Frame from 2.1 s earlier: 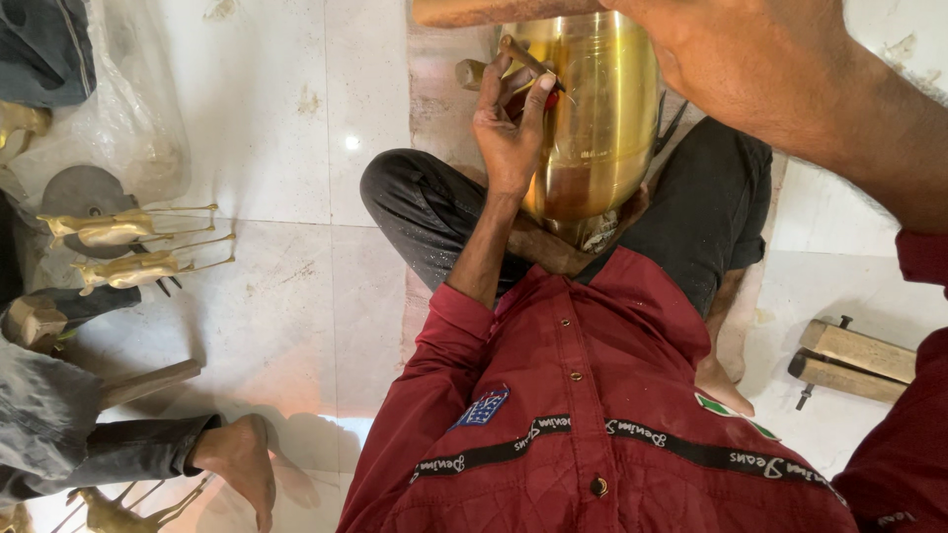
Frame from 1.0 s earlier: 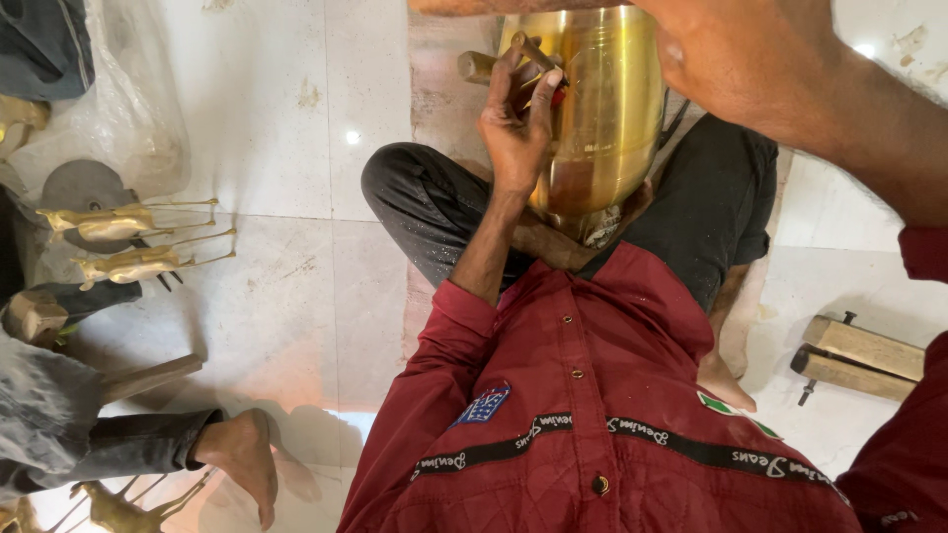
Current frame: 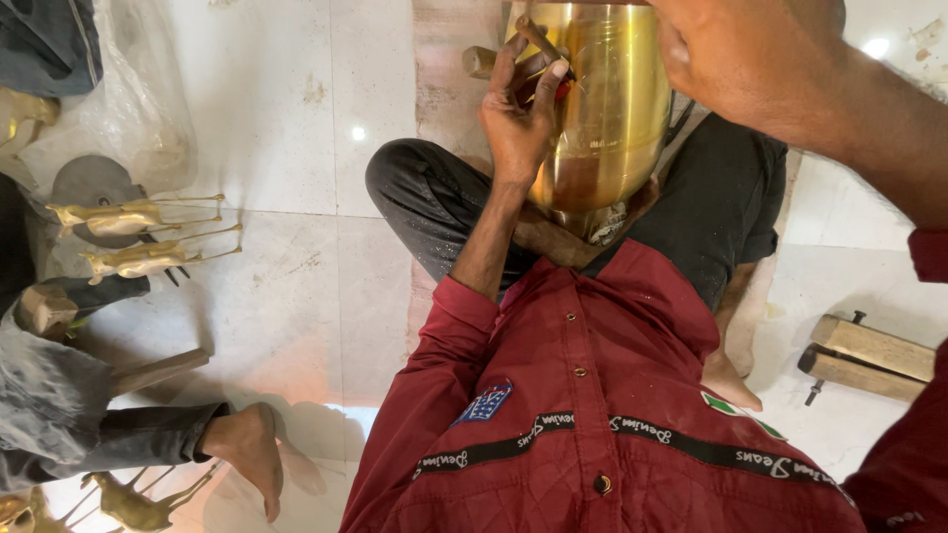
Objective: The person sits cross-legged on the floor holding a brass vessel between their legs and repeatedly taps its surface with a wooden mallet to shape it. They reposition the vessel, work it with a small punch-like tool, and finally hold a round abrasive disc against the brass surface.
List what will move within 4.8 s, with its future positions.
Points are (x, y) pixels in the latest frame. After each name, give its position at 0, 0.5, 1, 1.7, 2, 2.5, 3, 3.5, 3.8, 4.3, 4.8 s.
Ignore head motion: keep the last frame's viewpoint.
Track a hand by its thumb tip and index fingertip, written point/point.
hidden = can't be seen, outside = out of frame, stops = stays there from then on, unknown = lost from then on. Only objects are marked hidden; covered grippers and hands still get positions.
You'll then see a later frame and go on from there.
small metal chisel: (544, 46) (548, 44) (555, 48) (559, 52) (564, 52) (558, 56) (561, 60) (561, 55) (564, 50) (568, 47) (575, 43)
flat wooden mallet stick: (615, 1) (538, 8) (572, 12) (572, 16) (609, 9) (607, 15) (636, 16) (634, 23) (631, 21) (648, 21) (678, 19)
left hand: (560, 70)/(533, 34) (563, 68)/(538, 30) (565, 71)/(538, 33) (567, 77)/(541, 37) (576, 81)/(553, 36) (566, 80)/(542, 37) (570, 82)/(546, 35) (570, 81)/(550, 38) (571, 77)/(548, 32) (573, 74)/(554, 24) (577, 72)/(564, 19)
right hand: (676, 25)/(678, 15) (685, 26)/(689, 18) (684, 16)/(683, 17) (700, 16)/(655, 8) (704, 40)/(664, 19) (731, 50)/(679, 22) (722, 46)/(674, 21) (737, 45)/(669, 21) (749, 57)/(678, 29) (751, 58)/(697, 31) (742, 58)/(699, 35)

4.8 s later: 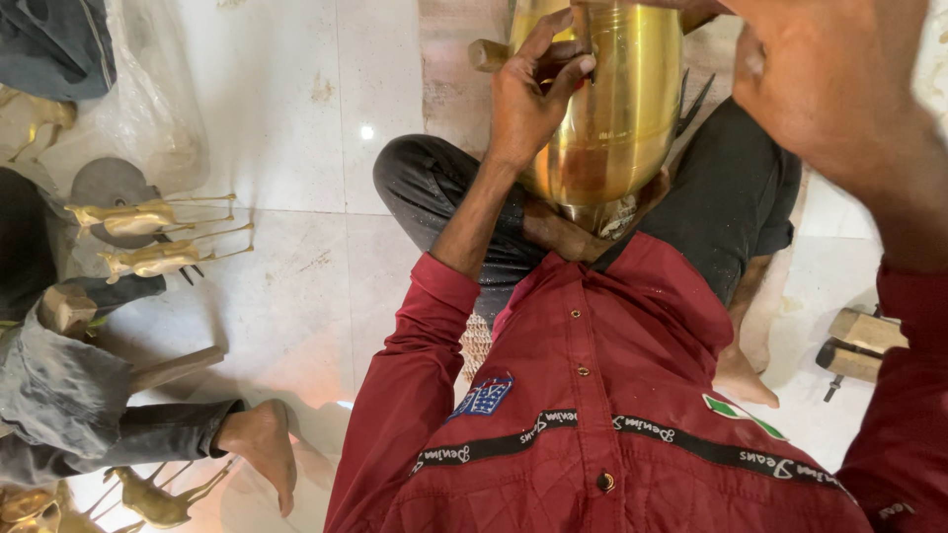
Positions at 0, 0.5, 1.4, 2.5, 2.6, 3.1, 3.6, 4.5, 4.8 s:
small metal chisel: (584, 34) (592, 38) (606, 47) (615, 65) (619, 64) (618, 69) (622, 67) (627, 89) (628, 97)
flat wooden mallet stick: (689, 6) (698, 12) (698, 28) (683, 48) (724, 63) (738, 81) (757, 90) (770, 106) (683, 100)
left hand: (585, 63)/(572, 10) (591, 66)/(581, 12) (598, 74)/(597, 16) (599, 84)/(615, 50) (596, 89)/(617, 40) (594, 90)/(613, 43) (596, 88)/(610, 65) (603, 104)/(634, 61) (604, 106)/(634, 69)
right hand: (756, 45)/(711, 22) (763, 49)/(721, 17) (768, 77)/(735, 13) (738, 122)/(748, 53) (733, 123)/(758, 56) (731, 136)/(774, 81) (740, 144)/(771, 79) (718, 172)/(764, 124) (707, 182)/(742, 132)

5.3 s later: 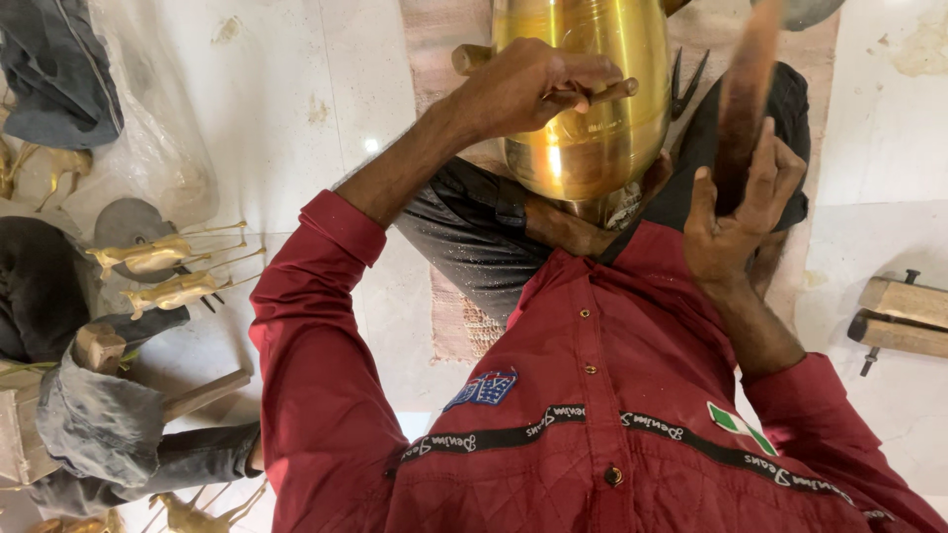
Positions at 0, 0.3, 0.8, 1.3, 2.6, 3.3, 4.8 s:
small metal chisel: (612, 93) (613, 91) (617, 96) (610, 101) (612, 115) (506, 27) (527, 38)
flat wooden mallet stick: (745, 104) (722, 108) (769, 115) (745, 122) (772, 175) (714, 122) outside
left hand: (592, 109)/(622, 70) (598, 112)/(630, 67) (593, 104)/(626, 72) (593, 109)/(622, 81) (589, 115)/(620, 106) (519, 27)/outside (548, 42)/(510, 29)
right hand: (707, 176)/(767, 131) (700, 180)/(748, 135) (707, 179)/(755, 132) (704, 185)/(764, 152) (702, 205)/(754, 169) (699, 201)/(738, 139) outside

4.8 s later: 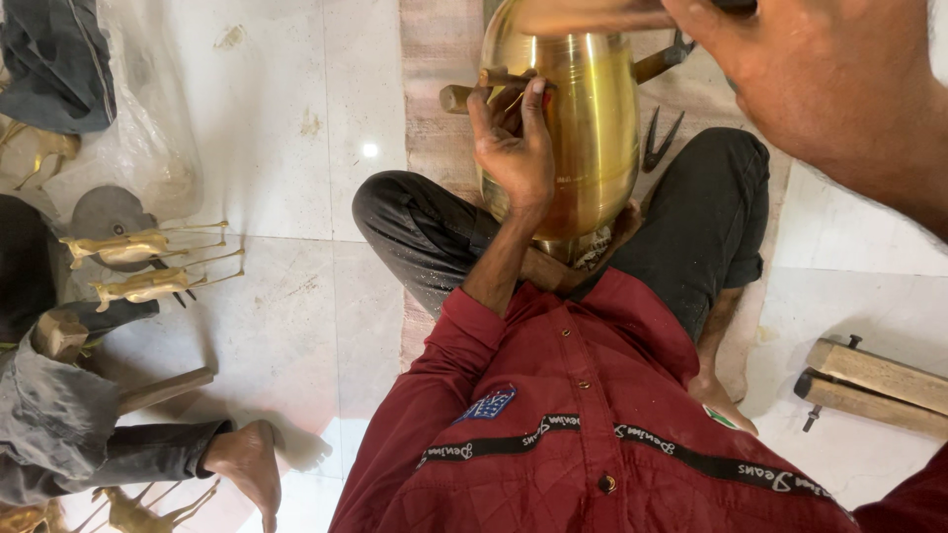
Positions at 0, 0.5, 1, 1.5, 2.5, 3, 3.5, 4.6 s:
small metal chisel: (515, 81) (514, 86) (515, 85) (520, 79) (522, 70) (527, 63) (537, 59) (566, 47)
flat wooden mallet stick: (630, 12) (528, 46) (527, 45) (540, 42) (550, 29) (528, 20) hidden (696, 36)
left hand: (534, 88)/(500, 71) (538, 95)/(503, 73) (536, 96)/(496, 71) (542, 91)/(518, 64) (542, 83)/(511, 57) (546, 79)/(511, 52) (553, 82)/(525, 47) (567, 77)/(555, 26)
right hand: (750, 33)/(690, 9) (591, 58)/(578, 11) (616, 49)/(571, 23) (628, 46)/(579, 24) (652, 46)/(597, 1) (647, 22)/(609, 1) unknown

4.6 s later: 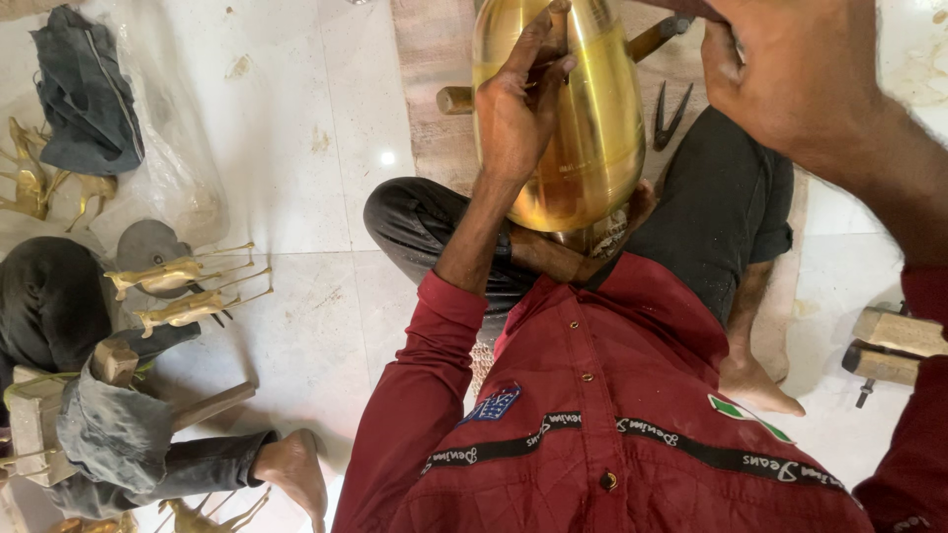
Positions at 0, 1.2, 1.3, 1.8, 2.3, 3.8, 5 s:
small metal chisel: (560, 34) (565, 34) (564, 32) (567, 32) (573, 37) (586, 46) (594, 55)
flat wooden mallet stick: (689, 6) (673, 8) (714, 6) (730, 16) (720, 21) (694, 32) (741, 52)
left hand: (565, 64)/(547, 15) (567, 62)/(552, 9) (569, 61)/(552, 8) (573, 64)/(559, 10) (575, 67)/(565, 12) (581, 72)/(585, 16) (580, 82)/(591, 27)
right hand: (738, 23)/(689, 8) (731, 25)/(712, 8) (724, 24)/(705, 7) (728, 27)/(713, 19) (728, 36)/(709, 15) (736, 62)/(726, 17) (729, 84)/(733, 17)

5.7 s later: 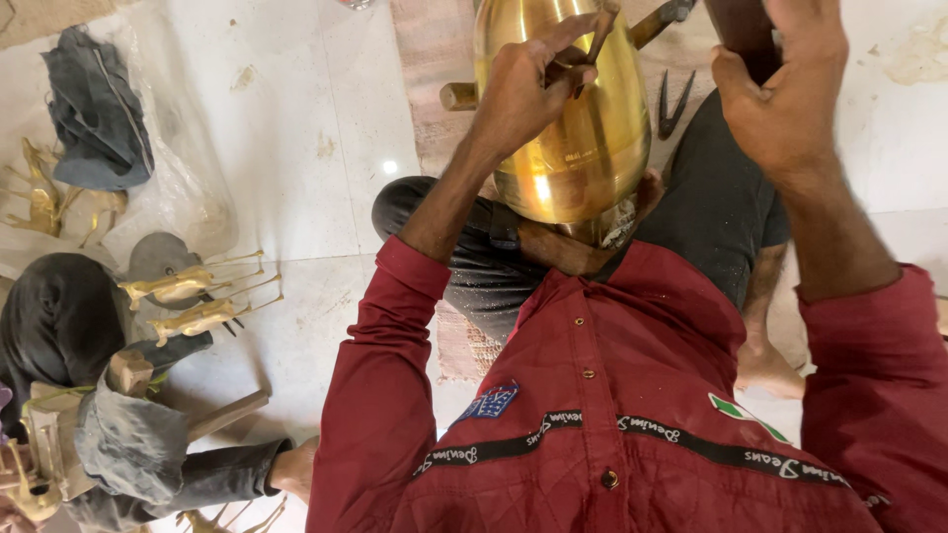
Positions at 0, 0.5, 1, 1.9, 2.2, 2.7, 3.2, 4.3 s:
small metal chisel: (597, 41) (600, 45) (606, 47) (607, 59) (607, 61) (611, 64) (613, 62) (621, 77)
flat wooden mallet stick: (744, 27) (741, 30) (737, 39) (743, 57) (721, 55) (748, 65) (698, 57) (688, 75)
left hand: (585, 68)/(595, 13) (589, 70)/(596, 16) (588, 78)/(604, 28) (582, 84)/(610, 36) (588, 88)/(608, 40) (586, 89)/(610, 41) (590, 90)/(608, 46) (593, 95)/(627, 57)
right hand: (732, 61)/outside (718, 64)/outside (729, 76)/outside (730, 101)/(765, 22) (729, 104)/(751, 30) (725, 107)/(775, 32) (726, 111)/(748, 35) (717, 149)/(744, 85)

